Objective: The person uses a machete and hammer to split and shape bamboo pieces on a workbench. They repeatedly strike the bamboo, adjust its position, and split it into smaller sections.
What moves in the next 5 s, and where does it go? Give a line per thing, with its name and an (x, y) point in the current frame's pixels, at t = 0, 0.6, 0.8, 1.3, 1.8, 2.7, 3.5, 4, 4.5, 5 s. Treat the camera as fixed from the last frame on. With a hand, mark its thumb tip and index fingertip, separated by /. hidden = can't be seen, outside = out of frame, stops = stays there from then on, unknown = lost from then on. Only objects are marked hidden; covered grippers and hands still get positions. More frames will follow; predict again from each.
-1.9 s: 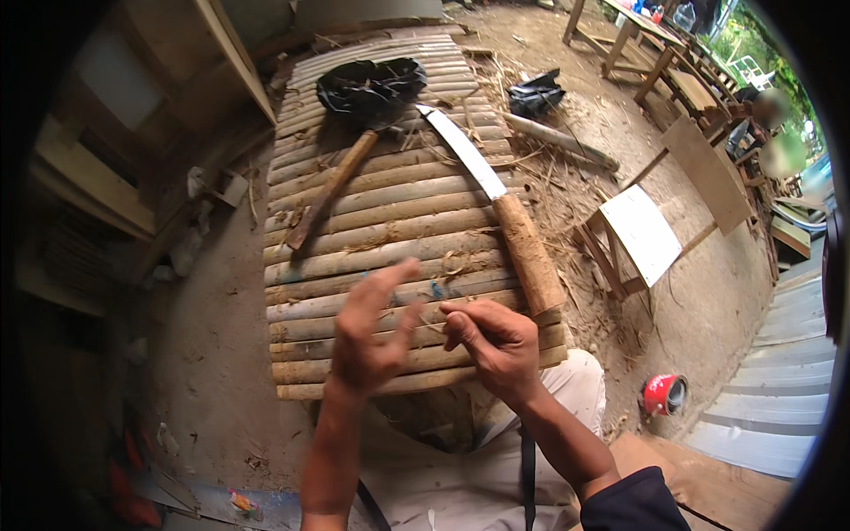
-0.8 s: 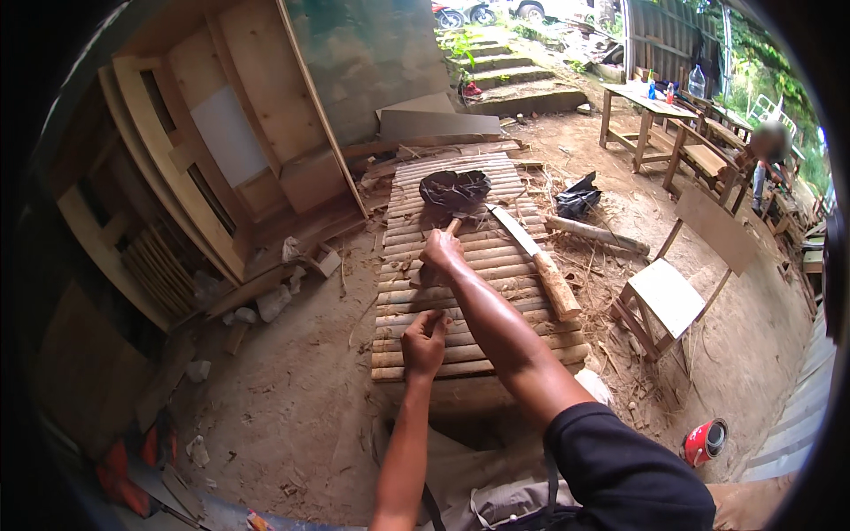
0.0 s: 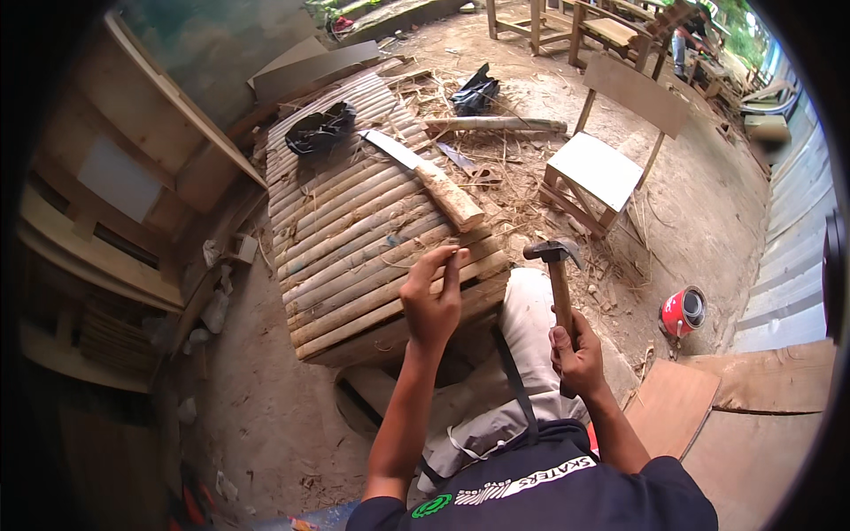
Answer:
claw hammer with wooden handle: (560, 299) (545, 293) (542, 293) (538, 279) (541, 276) (535, 275) (537, 273) (542, 272) (547, 273) (538, 281)
small metal nail: (462, 251) (487, 243) (487, 246) (491, 251) (494, 252) (492, 254) (494, 252) hidden hidden hidden
left hand: (449, 259)/(446, 251) (483, 248)/(483, 240) (483, 249)/(484, 243) (485, 256)/(486, 247) (489, 259)/(488, 251) (488, 259)/(487, 252) (492, 261)/(490, 248) (477, 276)/(473, 268) stops
right hand: (550, 328)/(549, 309) (538, 320)/(537, 303) (537, 318)/(534, 303) (532, 308)/(532, 292) (548, 309)/(545, 287) (545, 311)/(544, 285) (548, 306)/(547, 283) (549, 310)/(547, 282) (550, 304)/(552, 277) (543, 312)/(544, 283)

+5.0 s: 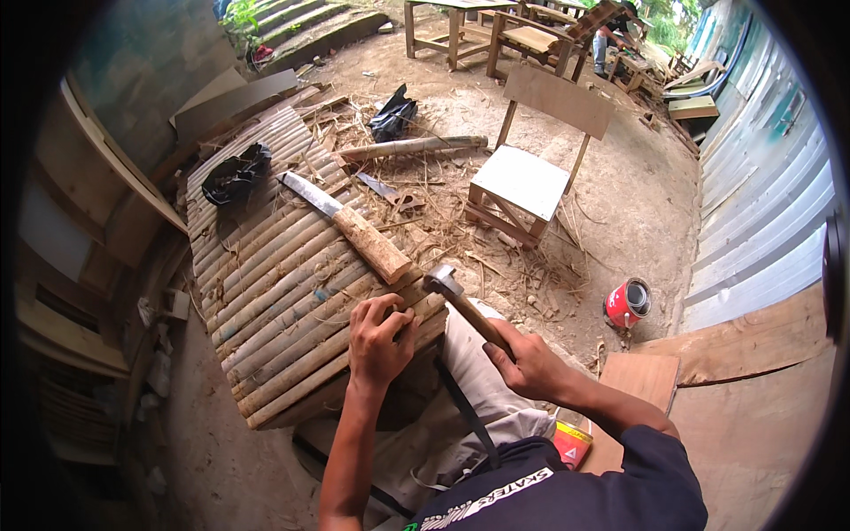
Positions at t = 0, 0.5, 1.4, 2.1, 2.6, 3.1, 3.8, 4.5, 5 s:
claw hammer with wooden handle: (478, 321) (490, 319) (496, 323) (497, 322) (486, 312) (517, 324) (475, 330) (346, 285) (346, 277)
left hand: (414, 321)/(410, 318) (417, 321)/(411, 318) (415, 320)/(411, 317) (415, 320)/(410, 317) (395, 308)/(391, 289) (368, 300)/(378, 286) (359, 301)/(370, 281) (249, 250)/(243, 242) (251, 209)/(245, 197)
right hand: (488, 351)/(485, 322) (496, 353)/(491, 317) (497, 356)/(495, 317) (497, 359)/(493, 329) (494, 346)/(498, 330) (498, 345)/(500, 329) (482, 356)/(494, 348) (349, 313)/(356, 317) (347, 309)/(353, 308)

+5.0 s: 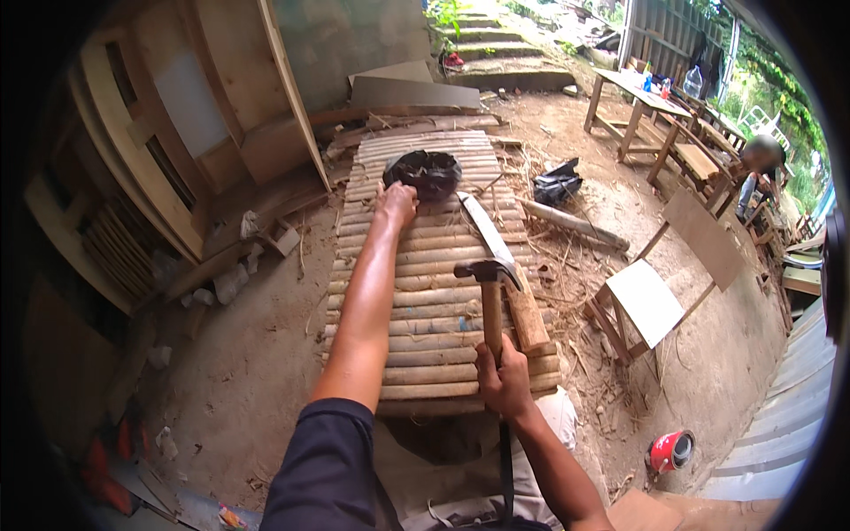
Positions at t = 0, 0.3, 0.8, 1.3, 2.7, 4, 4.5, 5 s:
claw hammer with wooden handle: (493, 320) (489, 319) (490, 317) (494, 318) (498, 312) (491, 292) stops
black plastic bag of nails: (424, 174) (424, 173) (423, 171) (408, 260) (424, 293) (426, 305) stops
left hand: (415, 205)/(414, 191) (408, 201)/(404, 169) (403, 199)/(401, 192) (422, 292)/(419, 288) (421, 287)/(427, 270) (403, 318)/(402, 298) (409, 295)/(402, 284) (400, 284)/(399, 279)
right hand: (480, 348)/(482, 349) (477, 345)/(481, 348) (478, 343)/(481, 346) (482, 338)/(484, 346) (476, 326)/(475, 334) (475, 296)/(470, 294) stops

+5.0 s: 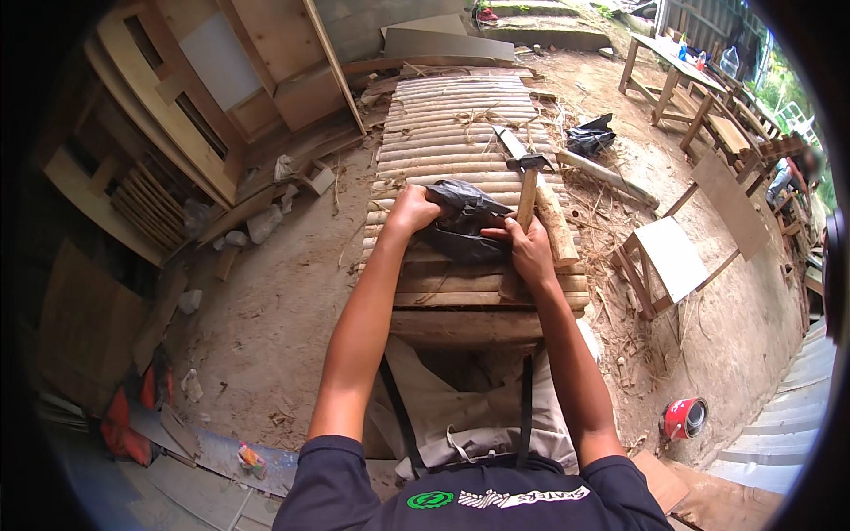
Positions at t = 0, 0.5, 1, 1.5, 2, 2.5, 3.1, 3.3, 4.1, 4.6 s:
claw hammer with wooden handle: (525, 212) (525, 212) (524, 213) (526, 212) (532, 212) (531, 233) (427, 322) (436, 312) (422, 319) (424, 318)
small metal nail: hidden hidden hidden hidden (353, 218) (341, 308) (349, 307) (358, 305) (357, 292) (371, 292)
left hand: (436, 206)/(436, 203) (431, 207)/(429, 203) (431, 211)/(434, 206) (424, 194)/(423, 190) (353, 214)/(356, 227) (336, 316)/(337, 305) (344, 310)/(347, 307) (357, 311)/(357, 309) (350, 296)/(350, 295) (367, 295)/(365, 293)
right hand: (509, 217)/(506, 216) (509, 217)/(506, 216) (509, 218)/(506, 218) (509, 217)/(505, 217) (516, 216)/(508, 218) (500, 250)/(500, 246) (426, 341)/(432, 342) (436, 334)/(443, 334) (424, 339)/(436, 343) (425, 338)/(435, 343)

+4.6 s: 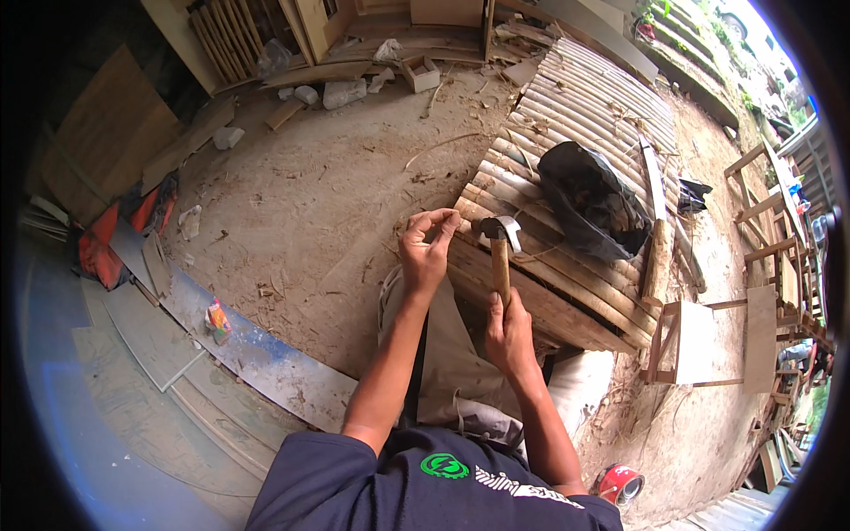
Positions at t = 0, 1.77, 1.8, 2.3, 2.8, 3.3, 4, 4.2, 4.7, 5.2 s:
claw hammer with wooden handle: (502, 273) (494, 255) (496, 255) (500, 251) (496, 252) (503, 251) (511, 244) (507, 244) (510, 240) (511, 237)
left hand: (455, 217)/(451, 214) (458, 228)/(455, 224) (460, 229)/(457, 225) (465, 225)/(461, 221) (468, 230)/(462, 219) (470, 236)/(464, 218) (466, 242)/(465, 218) stops
right hand: (494, 294)/(498, 303) (489, 292)/(507, 291) (491, 292)/(508, 291) (499, 290)/(513, 284) (498, 289)/(512, 286) (507, 281)/(521, 277) (507, 275)/(519, 276) stops

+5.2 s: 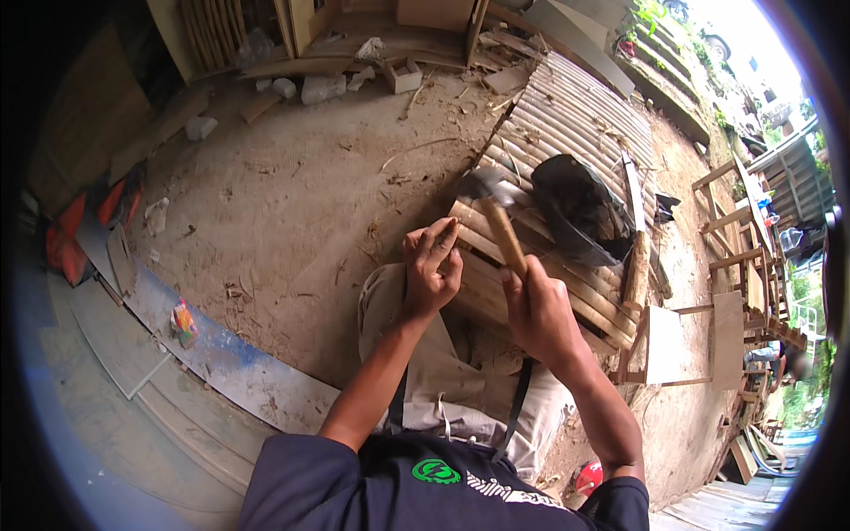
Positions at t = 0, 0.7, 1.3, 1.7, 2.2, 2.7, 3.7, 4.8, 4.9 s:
claw hammer with wooden handle: (509, 243) (510, 234) (502, 242) (504, 233) (493, 207) (498, 187) (509, 197) (541, 186) (569, 211)
left hand: (452, 252)/(457, 222) (443, 222)/(446, 204) (445, 222)/(454, 203) (443, 224)/(450, 207) (443, 224)/(454, 206) (446, 226)/(456, 205) (446, 228)/(454, 206) (408, 214)/(456, 207) (409, 213)/(457, 205)
right hand: (503, 279)/(517, 279) (510, 274)/(520, 272) (509, 278)/(519, 277) (503, 276)/(520, 273) (509, 237)/(527, 251) (515, 229)/(536, 248) (517, 231)/(532, 248) (532, 253)/(539, 254) (516, 260)/(522, 259)

